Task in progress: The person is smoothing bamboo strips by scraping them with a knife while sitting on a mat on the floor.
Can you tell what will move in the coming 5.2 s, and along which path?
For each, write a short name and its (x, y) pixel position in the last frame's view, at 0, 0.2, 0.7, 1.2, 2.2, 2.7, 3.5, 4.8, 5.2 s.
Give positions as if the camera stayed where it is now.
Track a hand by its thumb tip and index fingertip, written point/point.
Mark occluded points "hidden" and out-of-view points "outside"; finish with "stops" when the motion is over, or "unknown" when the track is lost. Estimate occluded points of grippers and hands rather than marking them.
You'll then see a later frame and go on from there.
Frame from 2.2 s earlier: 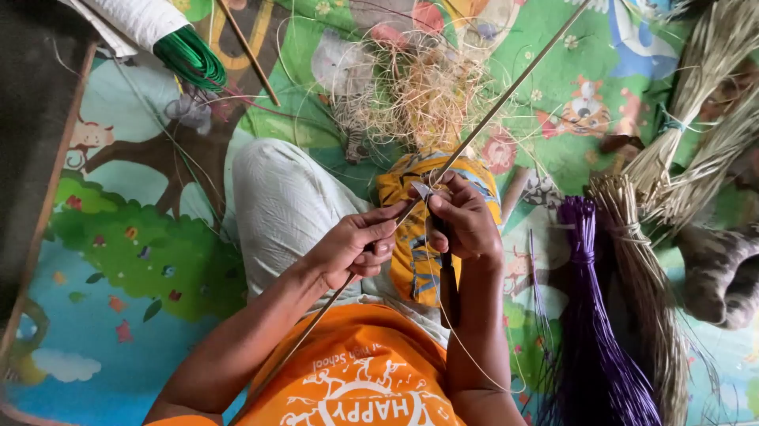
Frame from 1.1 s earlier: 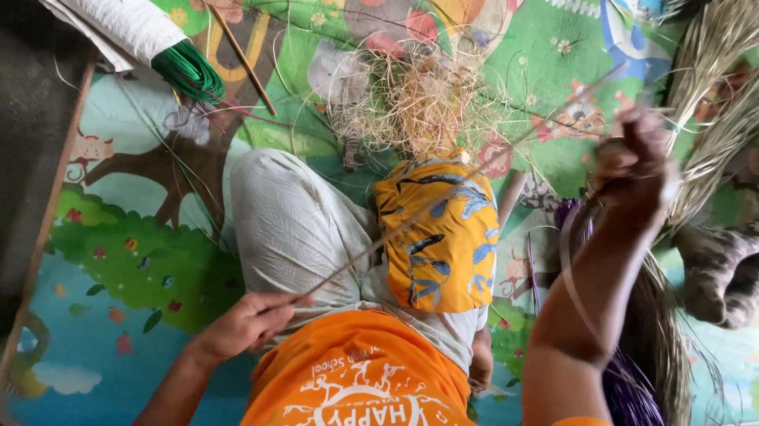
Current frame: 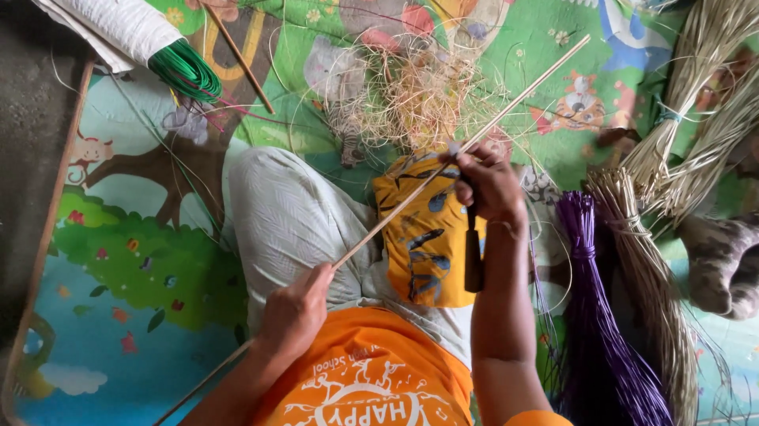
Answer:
long bamboo strip: (374, 232) (371, 248) (344, 233) (439, 164) (487, 171) (461, 207) (438, 168) (419, 157) (412, 168)
curved knife with wooden handle: (470, 219) (514, 196) (615, 166) (441, 243) (530, 210) (629, 160) (445, 237) (504, 214) (428, 238)
left hand: (323, 284)/(330, 274) (305, 311)/(311, 292) (260, 305)/(265, 291) (351, 244)/(370, 241) (371, 272)/(383, 272) (336, 309)/(350, 305) (383, 222)/(389, 217) (344, 241)/(352, 236) (359, 233)/(369, 225)
right hand: (466, 156)/(455, 151) (520, 131)/(505, 129) (661, 103)/(648, 87) (427, 192)/(428, 174) (522, 150)/(519, 135) (645, 78)/(634, 76) (426, 189)/(428, 183) (492, 146)/(488, 130) (408, 190)/(408, 185)

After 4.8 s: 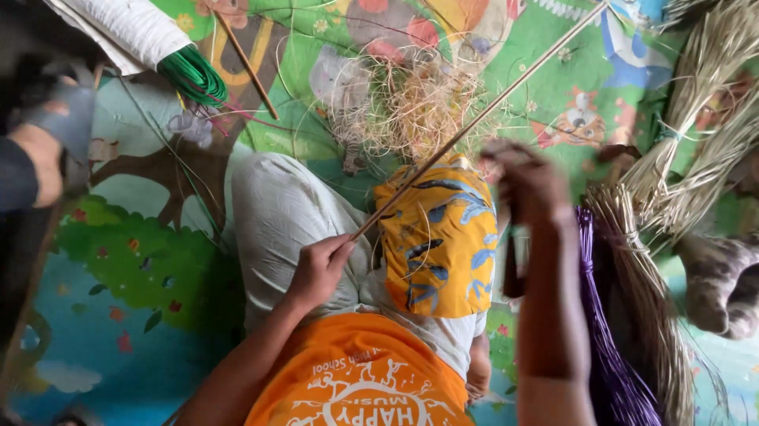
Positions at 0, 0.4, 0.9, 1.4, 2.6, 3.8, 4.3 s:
long bamboo strip: (427, 164) (420, 176) (381, 246) (374, 201) (417, 140) stops
curved knife with wooden handle: (510, 225) (433, 245) (554, 181) (611, 165) (584, 226) (699, 253) (582, 300)
left hand: (348, 244)/(356, 239) (364, 237)/(374, 229) (331, 294)/(333, 283) (309, 274)/(310, 265) (417, 204)/(417, 203) unknown
right hand: (502, 156)/(498, 140) (414, 196)/(415, 190) (564, 113)/(555, 104) (582, 118)/(578, 115) (569, 222)/(582, 190) (686, 252)/(695, 253) (593, 252)/(583, 258)

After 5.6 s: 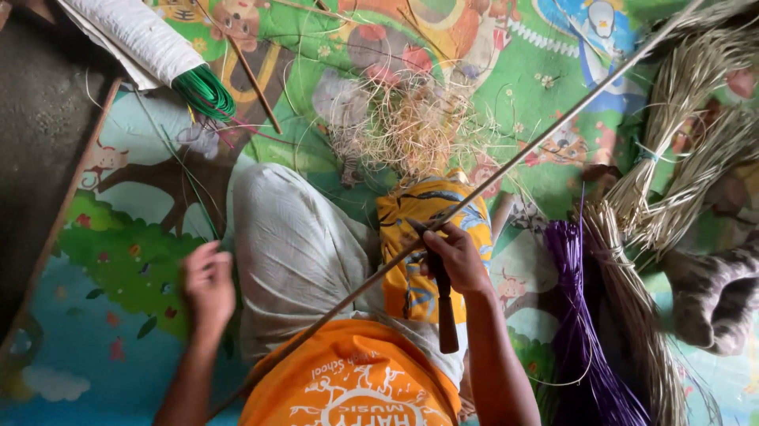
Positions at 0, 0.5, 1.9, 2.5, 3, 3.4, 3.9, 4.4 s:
long bamboo strip: (451, 214) (435, 207) (465, 180) (422, 174) (417, 171) (432, 177) (459, 181) (405, 218)
curved knife with wooden handle: (440, 278) (433, 268) (478, 222) (502, 258) (465, 327) (468, 302) (474, 226) (470, 221)
left hand: (232, 259)/(220, 247) (205, 278)/(173, 281) (332, 320)/(331, 298) (339, 283)/(344, 285) (343, 278)/(343, 278) (365, 259)/(368, 271) (428, 222)/(428, 220) (312, 335)/(312, 310)
right hand: (426, 232)/(423, 226) (423, 224)/(419, 221) (485, 173)/(480, 175) (529, 199)/(521, 203) (475, 288)/(471, 286) (477, 274)/(466, 264) (459, 219)/(469, 212) (458, 209)/(466, 208)

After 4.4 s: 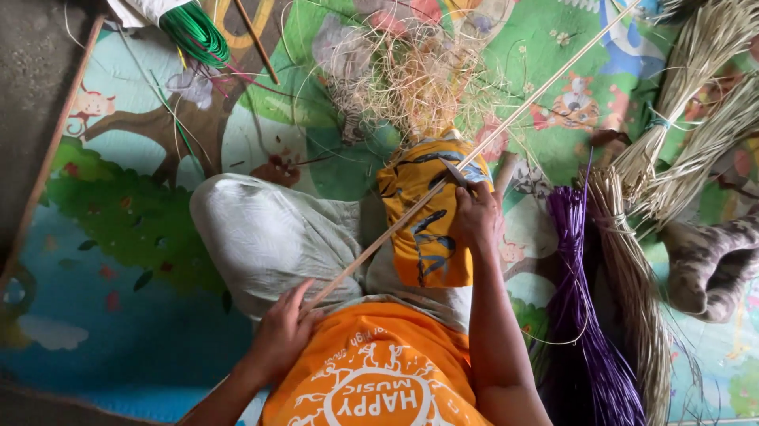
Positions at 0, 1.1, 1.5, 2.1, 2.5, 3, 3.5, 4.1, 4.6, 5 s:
long bamboo strip: (425, 199) (469, 170) (467, 170) (457, 182) (446, 195) (432, 210) (468, 170) (455, 183) (438, 200) (421, 219)
curved knife with wooden handle: (472, 199) (484, 214) (484, 217) (485, 211) (486, 204) (484, 202) stops
left hand: (317, 310)/(316, 285) (447, 191)/(446, 192) (440, 195)/(443, 195) (421, 220)/(423, 222) (392, 255)/(394, 257) (340, 313)/(347, 312) (448, 198)/(455, 185) (419, 223)/(427, 206) (371, 280)/(382, 261) (342, 307)/(354, 286)

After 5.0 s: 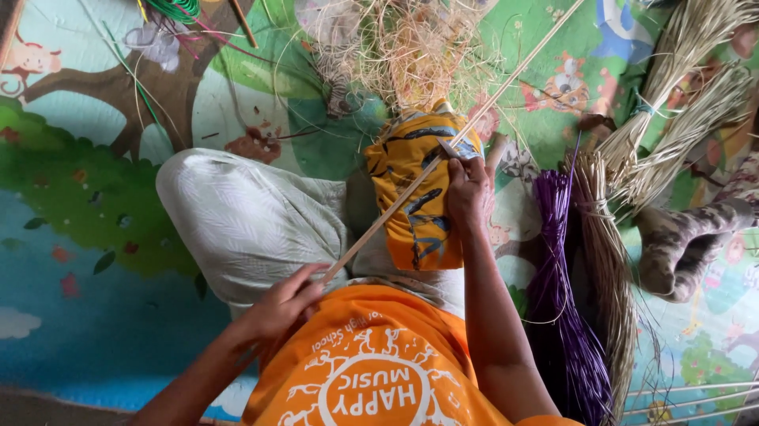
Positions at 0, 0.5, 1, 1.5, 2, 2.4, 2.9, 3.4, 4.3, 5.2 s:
long bamboo strip: (403, 196) (445, 150) (426, 172) (413, 183) (390, 209) (424, 169) (417, 173) (398, 201) (411, 179) (376, 217)
left hand: (321, 287)/(332, 265) (430, 178)/(436, 162) (393, 212)/(405, 198) (344, 263)/(359, 242) (292, 330)/(309, 310) (406, 193)/(413, 174) (403, 196)/(413, 181) (353, 254)/(367, 236) (408, 189)/(421, 173) (355, 239)/(368, 221)

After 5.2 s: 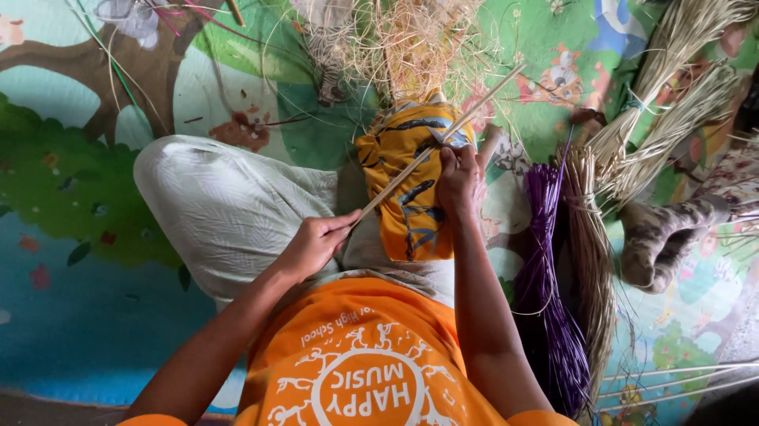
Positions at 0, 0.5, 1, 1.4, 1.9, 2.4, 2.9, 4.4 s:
long bamboo strip: (368, 209) (328, 254) (291, 290) (230, 184) (341, 218) (320, 233) (334, 187) (387, 124)
curved knife with wooden handle: (458, 164) (458, 158) (499, 147) (509, 164) (445, 160) (557, 108) (426, 156) (612, 94)
left hand: (345, 232)/(360, 214) (297, 292)/(310, 271) (244, 339)/(260, 316) (212, 236)/(220, 207) (330, 230)/(332, 238) (225, 287)/(223, 294) (303, 215)/(280, 233) (120, 334)/(119, 335)
right hand: (444, 150)/(448, 154) (446, 143)/(451, 149) (492, 123)/(495, 135) (503, 126)/(490, 136) (439, 127)/(431, 143) (569, 67)/(564, 77) (426, 114)/(410, 130) (657, 18)/(614, 46)

